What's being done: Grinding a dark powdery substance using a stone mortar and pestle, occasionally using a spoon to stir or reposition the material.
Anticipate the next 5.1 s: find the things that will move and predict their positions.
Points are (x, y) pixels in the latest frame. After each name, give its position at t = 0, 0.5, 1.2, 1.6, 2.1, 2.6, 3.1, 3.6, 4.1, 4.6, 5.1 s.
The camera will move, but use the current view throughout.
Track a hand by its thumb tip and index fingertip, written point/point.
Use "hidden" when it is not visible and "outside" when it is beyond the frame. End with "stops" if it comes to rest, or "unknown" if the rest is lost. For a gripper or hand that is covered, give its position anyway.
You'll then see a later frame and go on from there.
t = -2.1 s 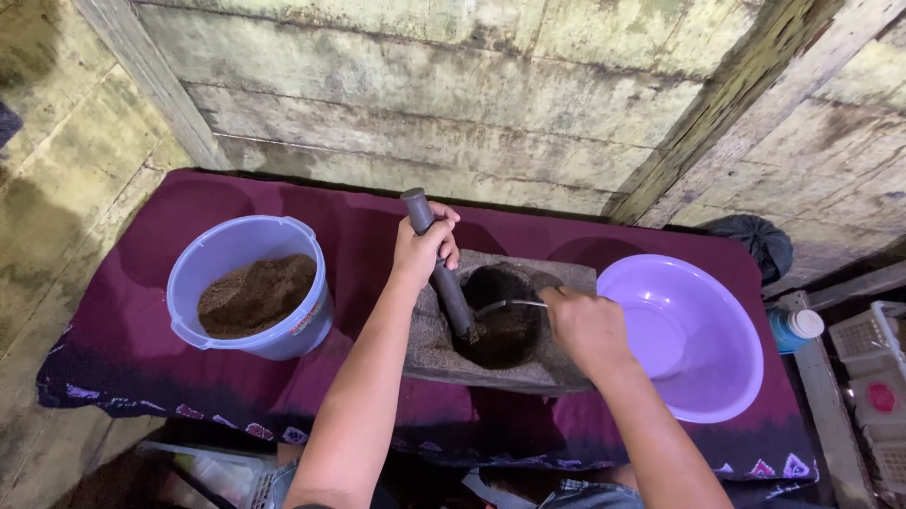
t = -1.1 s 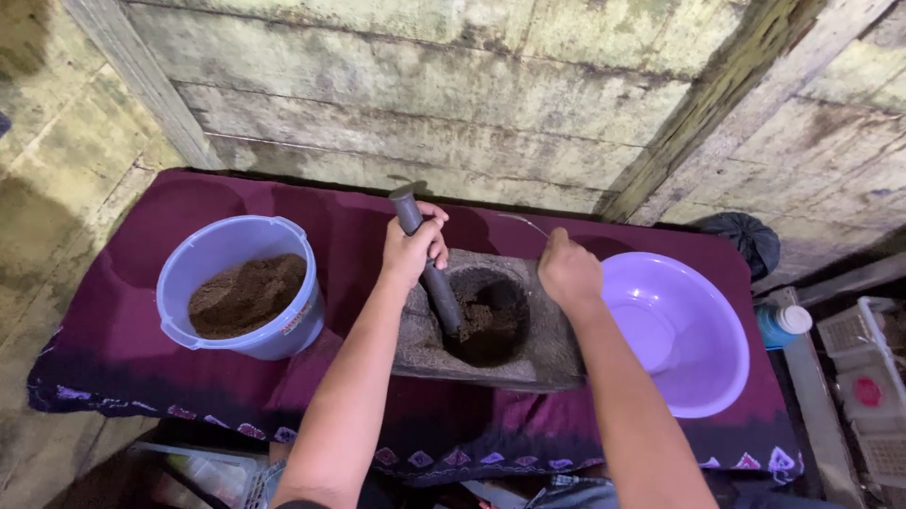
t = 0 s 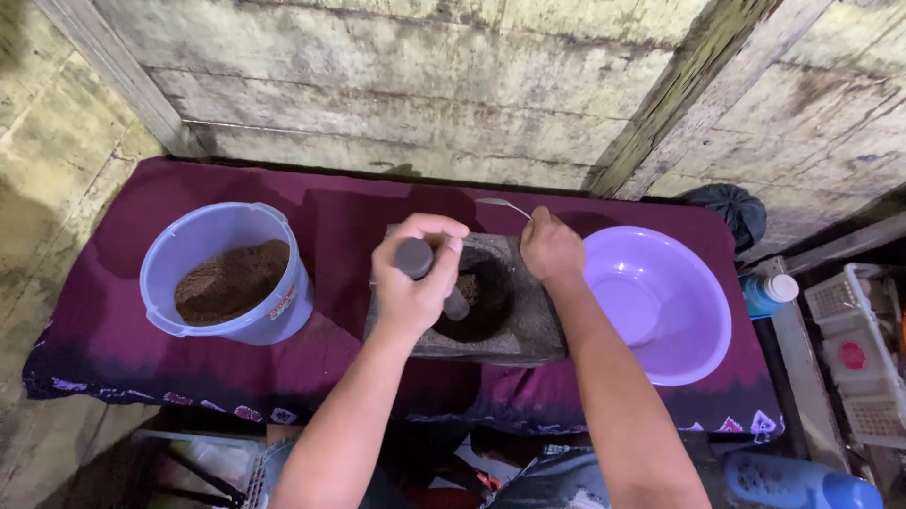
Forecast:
dark cylindrical pestle: (429, 273) (438, 274) (438, 298) (440, 294) (437, 293) (436, 278) (441, 272) (441, 266) (438, 266) (442, 272) (424, 298)
metal spoon: (511, 206) (511, 206) (512, 206) (512, 205) (499, 209) (514, 199) (502, 270) (488, 255) (498, 253) (500, 201) (508, 198)
left hand: (455, 240)/(467, 234) (468, 255)/(481, 251) (472, 284)/(490, 283) (466, 278)/(479, 274) (469, 272)/(482, 264) (453, 255)/(465, 256) (462, 237)/(471, 234) (463, 240)/(474, 235) (460, 238)/(472, 234) (460, 239)/(472, 234) (445, 275)/(455, 272)
right hand: (530, 225)/(535, 231) (531, 223)/(535, 230) (532, 225)/(535, 229) (528, 222)/(534, 228) (520, 224)/(525, 231) (539, 221)/(536, 223) (535, 283)/(531, 295) (516, 269)/(507, 281) (532, 272)/(524, 284) (529, 219)/(532, 218) (528, 218)/(534, 227)

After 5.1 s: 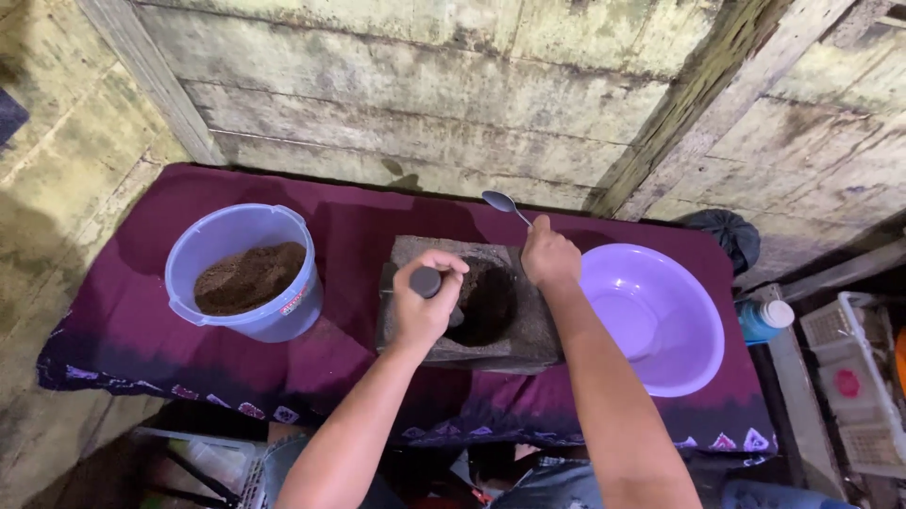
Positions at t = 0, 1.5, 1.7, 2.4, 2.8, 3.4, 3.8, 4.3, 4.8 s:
dark cylindrical pestle: (435, 293) (413, 313) (422, 309) (431, 309) (410, 319) (408, 299) (425, 291) stops
left hand: (454, 272)/(464, 269) (443, 300)/(453, 295) (440, 291)/(449, 291) (444, 295)/(452, 298) (438, 304)/(441, 304) (434, 277)/(445, 277) (439, 273)/(450, 272) (437, 266)/(449, 259) (443, 267)/(453, 264)

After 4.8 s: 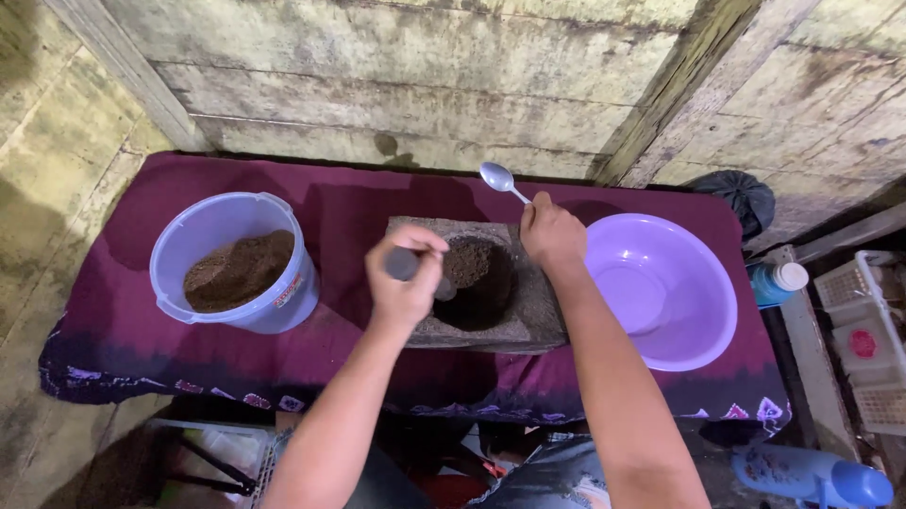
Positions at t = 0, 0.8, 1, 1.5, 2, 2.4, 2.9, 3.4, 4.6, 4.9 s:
dark cylindrical pestle: (418, 273) (441, 319) (433, 318) (434, 302) (436, 319) (425, 315) (441, 292) (428, 285) (434, 292) (430, 278)
left hand: (437, 253)/(448, 250) (465, 299)/(477, 299) (459, 296)/(468, 293) (451, 281)/(456, 289) (463, 306)/(472, 306) (449, 295)/(454, 303) (472, 270)/(483, 267) (443, 255)/(439, 280) (459, 270)/(455, 286) (445, 250)/(441, 275)

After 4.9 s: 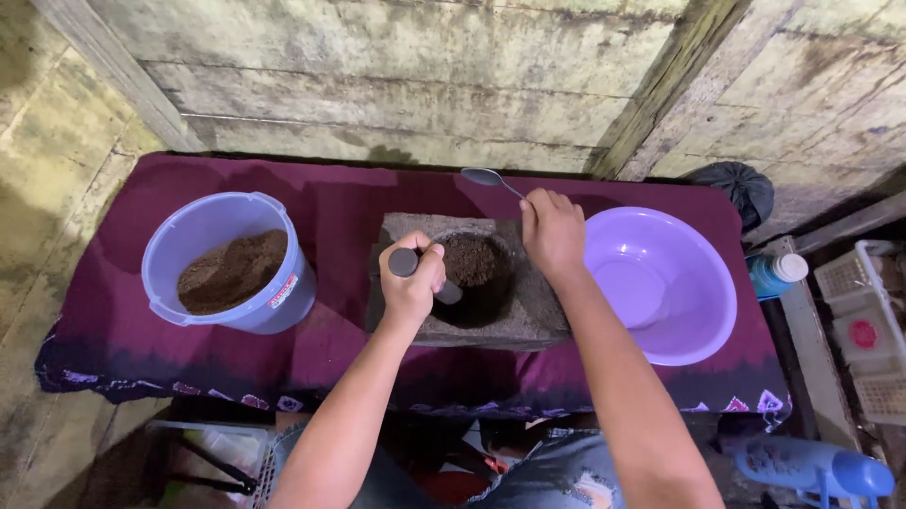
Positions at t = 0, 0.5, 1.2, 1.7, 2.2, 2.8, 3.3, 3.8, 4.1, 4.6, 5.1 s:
dark cylindrical pestle: (423, 276) (422, 276) (420, 274) (421, 274) (400, 291) (405, 298) (468, 299) (446, 273) (435, 277) (428, 282) (436, 299)
metal spoon: (503, 184) (454, 232) (486, 256) (507, 182) (507, 186) (508, 188) (507, 190) stops
left hand: (439, 246)/(435, 272) (442, 249)/(439, 273) (445, 250)/(442, 278) (443, 250)/(440, 275) (417, 254)/(401, 289) (437, 267)/(414, 304) (502, 283)/(489, 305) (474, 255)/(465, 277) (466, 241)/(451, 276) (452, 255)/(443, 287) (477, 279)/(459, 306)
right hand: (524, 204)/(530, 210) (487, 226)/(467, 224) (513, 264)/(512, 273) (535, 200)/(534, 201) (535, 204)/(535, 207) stops

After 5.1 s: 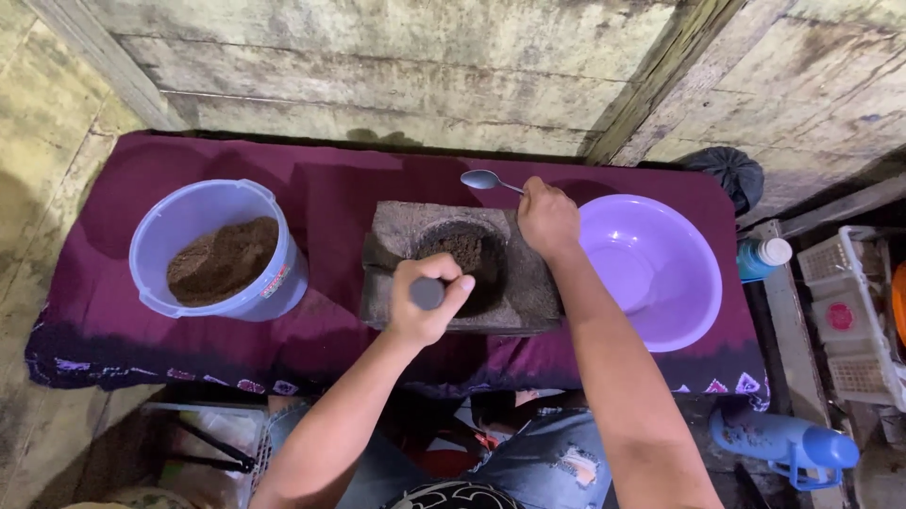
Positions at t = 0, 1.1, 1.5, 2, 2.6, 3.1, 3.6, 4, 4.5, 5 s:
dark cylindrical pestle: (430, 293) (414, 295) (415, 282) (418, 277) (420, 273) (406, 279) (404, 278) (434, 272) (424, 260) (412, 284)
left hand: (472, 273)/(453, 299) (447, 264)/(429, 300) (443, 254)/(435, 286) (442, 251)/(436, 282) (444, 247)/(437, 274) (440, 248)/(425, 286) (441, 248)/(425, 286) (467, 254)/(454, 276) (454, 237)/(439, 265) (447, 258)/(424, 296)

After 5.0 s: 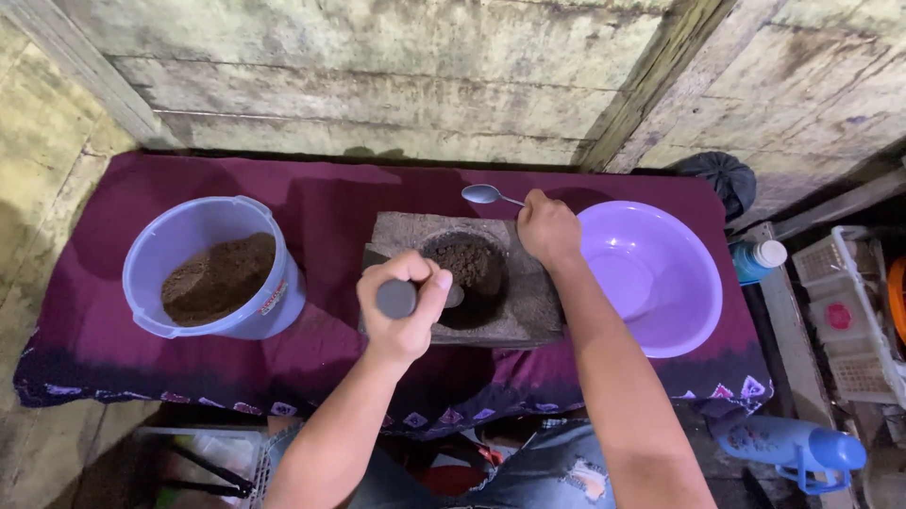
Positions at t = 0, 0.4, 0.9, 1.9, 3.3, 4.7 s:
dark cylindrical pestle: (413, 297) (431, 272) (432, 271) (416, 241) (389, 247) (395, 253)
metal spoon: (501, 197) (501, 195) (476, 249) (470, 248) (463, 268) (481, 257)
left hand: (448, 269)/(426, 308) (458, 251)/(451, 271) (454, 244)/(446, 266) (437, 202)/(422, 218) (397, 209)/(391, 228) (396, 208)/(392, 227)
right hand: (528, 210)/(530, 215) (526, 208)/(528, 213) (515, 259)/(489, 248) (505, 266)/(487, 251) (504, 283)/(479, 273) (517, 273)/(500, 266)

